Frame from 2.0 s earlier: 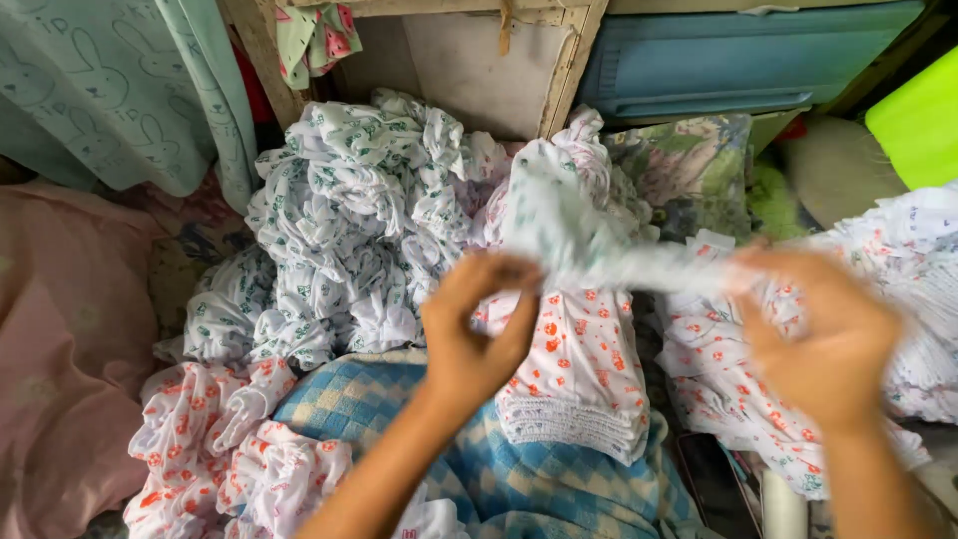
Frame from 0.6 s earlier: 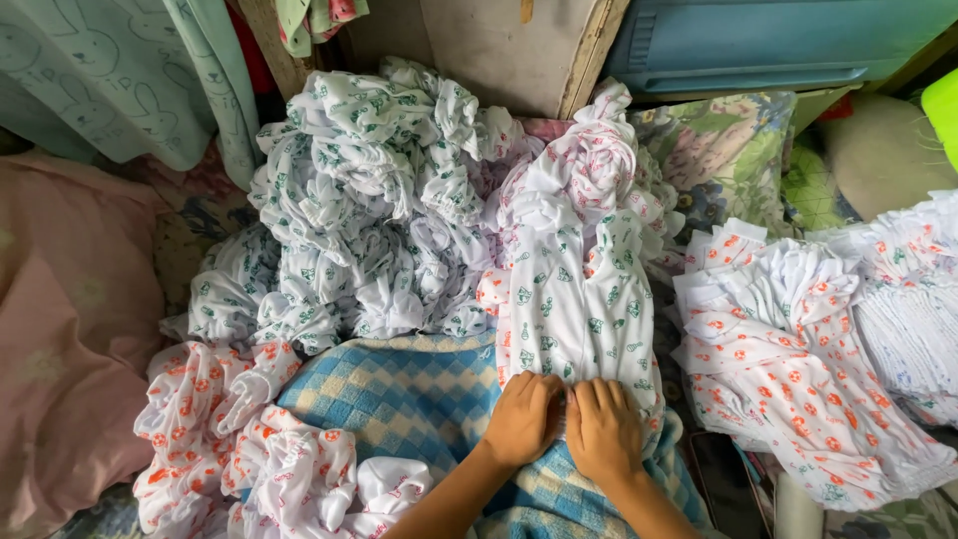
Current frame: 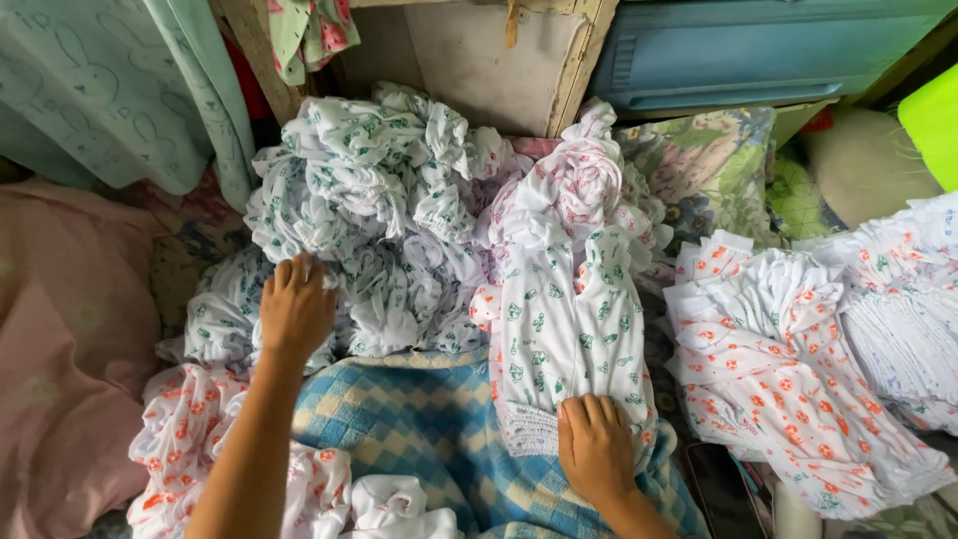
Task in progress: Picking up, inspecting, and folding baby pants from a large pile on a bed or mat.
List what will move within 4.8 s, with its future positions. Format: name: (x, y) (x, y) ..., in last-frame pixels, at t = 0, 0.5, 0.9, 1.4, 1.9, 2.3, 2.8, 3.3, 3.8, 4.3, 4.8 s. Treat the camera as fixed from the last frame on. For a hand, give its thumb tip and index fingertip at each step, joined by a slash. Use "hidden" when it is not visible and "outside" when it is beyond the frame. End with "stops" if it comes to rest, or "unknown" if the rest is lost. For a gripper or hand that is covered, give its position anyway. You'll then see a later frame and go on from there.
white baby pants with green print: (311, 269) (234, 396) (587, 527) outside outside outside (623, 310) (564, 331) (565, 330) (542, 317) (547, 326)
left hand: (331, 286)/(322, 264) (490, 328)/(484, 307) (553, 458)/(512, 455) (487, 508)/(462, 462) (514, 440)/(454, 426) (517, 476)/(514, 454) (554, 173)/(572, 158) (513, 403)/(518, 405) (511, 415)/(525, 415) (565, 414)/(566, 400) (353, 337)/(373, 326)
right hand: (562, 410)/(565, 421) (534, 404)/(557, 340) (714, 433)/(656, 414) (744, 476)/(725, 466) (863, 501)/(849, 475) (842, 508)/(800, 465) (792, 221)/(796, 173) (646, 407)/(627, 389) (639, 431)/(622, 424) (574, 419)/(576, 416) (570, 412)/(570, 416)

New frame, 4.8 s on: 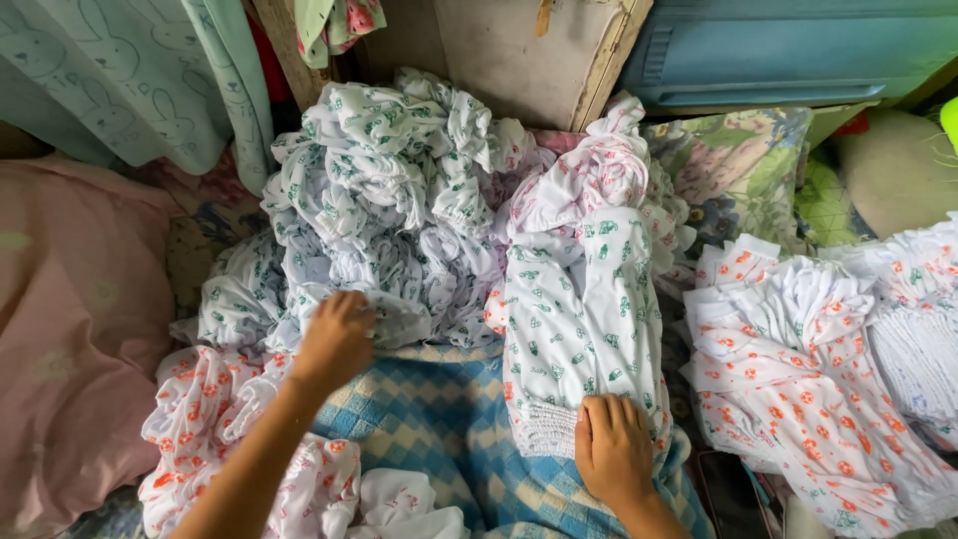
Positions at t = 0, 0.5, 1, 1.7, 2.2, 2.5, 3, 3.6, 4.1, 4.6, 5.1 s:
white baby pants with green print: (367, 317) (486, 384) outside outside outside outside outside (587, 296) (582, 315) (587, 311) (564, 328)
left hand: (367, 328)/(387, 317) (510, 294)/(503, 319) (514, 417)/(469, 426) outside (492, 420)/(486, 386) (543, 414)/(562, 403) (559, 328)/(565, 326) (528, 383)/(534, 376) (528, 410)/(540, 409) (578, 416)/(577, 407) (585, 404)/(569, 419)
right hand: (584, 414)/(584, 418) (585, 363)/(596, 306) (687, 426)/(693, 412) (840, 458)/(838, 406) (834, 461)/(822, 438) (845, 475)/(831, 446) (828, 368)/(811, 351) (661, 389)/(656, 380) (650, 421)/(641, 429) (584, 411)/(590, 418) (568, 263)/(568, 251)

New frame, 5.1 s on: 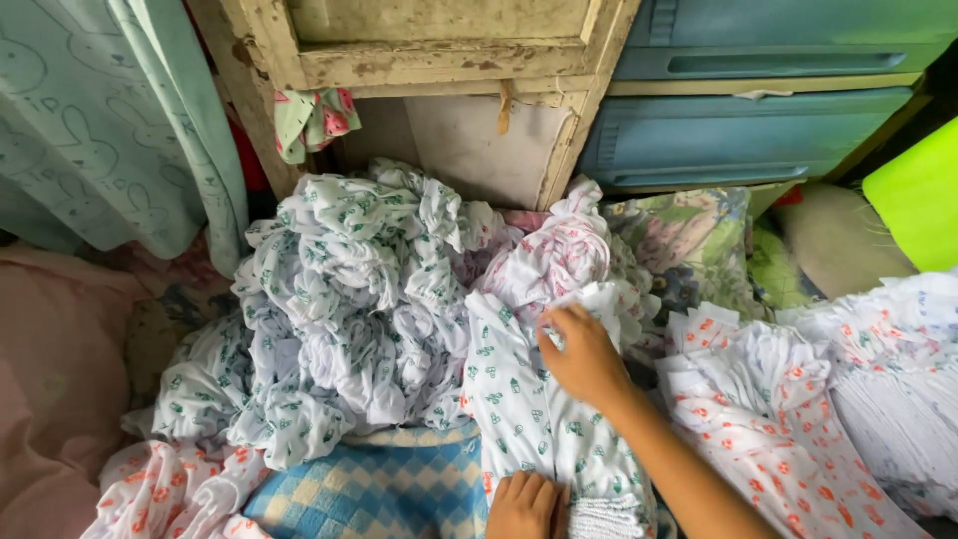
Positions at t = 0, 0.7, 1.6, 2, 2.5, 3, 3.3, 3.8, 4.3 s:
white baby pants with pink print: (551, 262) (599, 167) outside outside hidden outside outside outside (613, 319)
left hand: (566, 486)/(551, 504) (564, 481)/(554, 477) (387, 481)/(421, 436) (298, 522)/outside unknown
right hand: (541, 340)/(540, 328) (668, 145)/(664, 120) outside/(460, 528) outside outside outside outside (900, 511)/(845, 487) (760, 368)/(761, 359)

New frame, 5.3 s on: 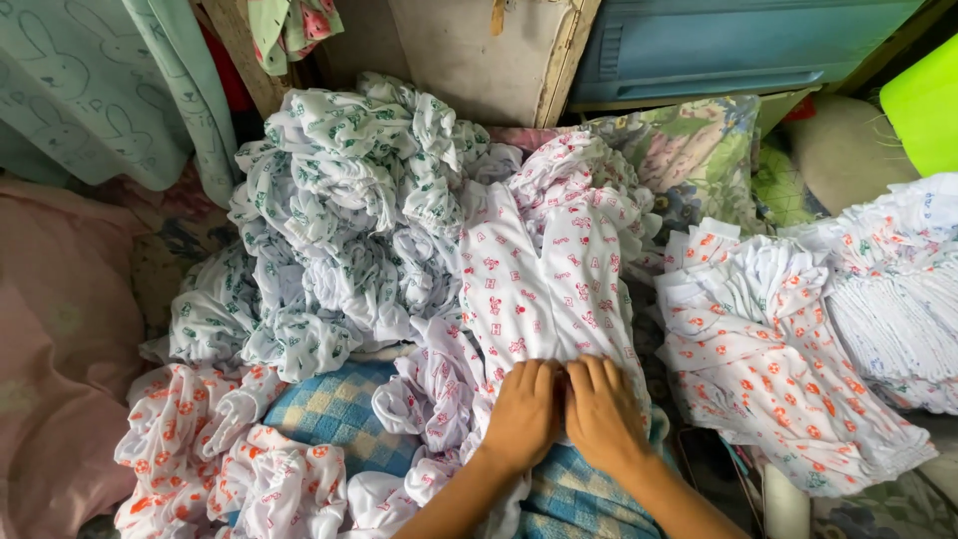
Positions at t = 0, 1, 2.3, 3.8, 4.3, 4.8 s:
white baby pants with pink print: (427, 392) (452, 411) hidden outside (634, 187) (550, 285)
left hand: (554, 391)/(557, 374) (438, 373)/(442, 395) (493, 466)/(470, 460) (482, 391)/(521, 356) (515, 241)/(515, 233) (501, 388)/(508, 386)
right hand: (570, 388)/(568, 376) (547, 400)/(560, 373) (714, 451)/(685, 448) (852, 391)/(842, 305) (790, 210)/(788, 192) (631, 394)/(614, 388)

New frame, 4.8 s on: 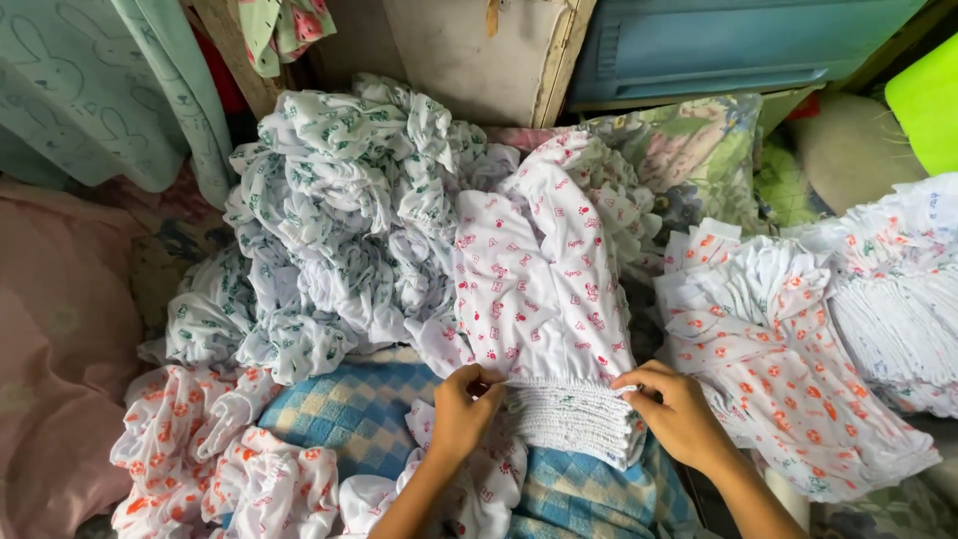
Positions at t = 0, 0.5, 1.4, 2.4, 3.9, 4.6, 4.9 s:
white baby pants with pink print: (542, 284) (539, 278) (513, 313) stops
white baby pants with pink print: (482, 479) (482, 479) (478, 472) hidden outside (529, 373) (578, 173)
left hand: (497, 388)/(503, 385) (536, 381)/(540, 370) (471, 463)/(465, 468) (450, 459)/(449, 446) (438, 442)/(397, 416) (465, 218)/(483, 208) (488, 227)/(496, 220)
right hand: (629, 394)/(611, 388) (590, 376)/(590, 363) (561, 392)/(563, 394) outside (767, 479)/(754, 468) (704, 258)/(704, 209) (737, 188)/(753, 171)

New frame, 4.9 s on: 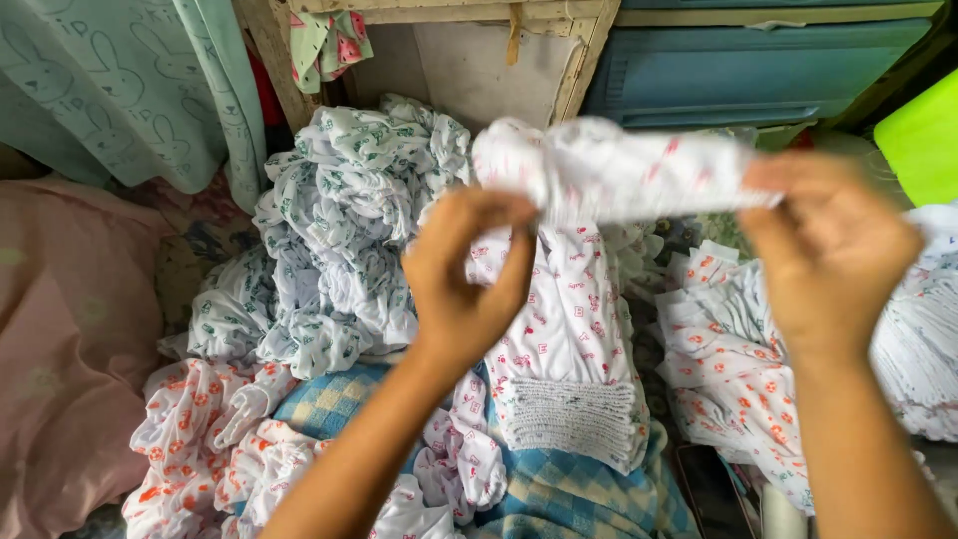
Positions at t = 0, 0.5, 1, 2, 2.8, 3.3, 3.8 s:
white baby pants with pink print: (606, 172) (548, 282) (549, 278) hidden hidden hidden hidden
stack of printed baby pants: (566, 389) (566, 389) (569, 377) (573, 289) outside (570, 402) hidden
left hand: (521, 222)/(531, 214) (509, 385)/(517, 379) (570, 459)/(547, 365) (562, 290)/(551, 268) (558, 401)/(580, 402) (591, 212)/(600, 184) (692, 209)/(719, 173)
right hand: (736, 198)/(750, 183) (626, 381)/(616, 375) (591, 443)/(580, 362) (611, 336)/(593, 272) (763, 459)/(674, 368) (718, 281)/(697, 249) outside

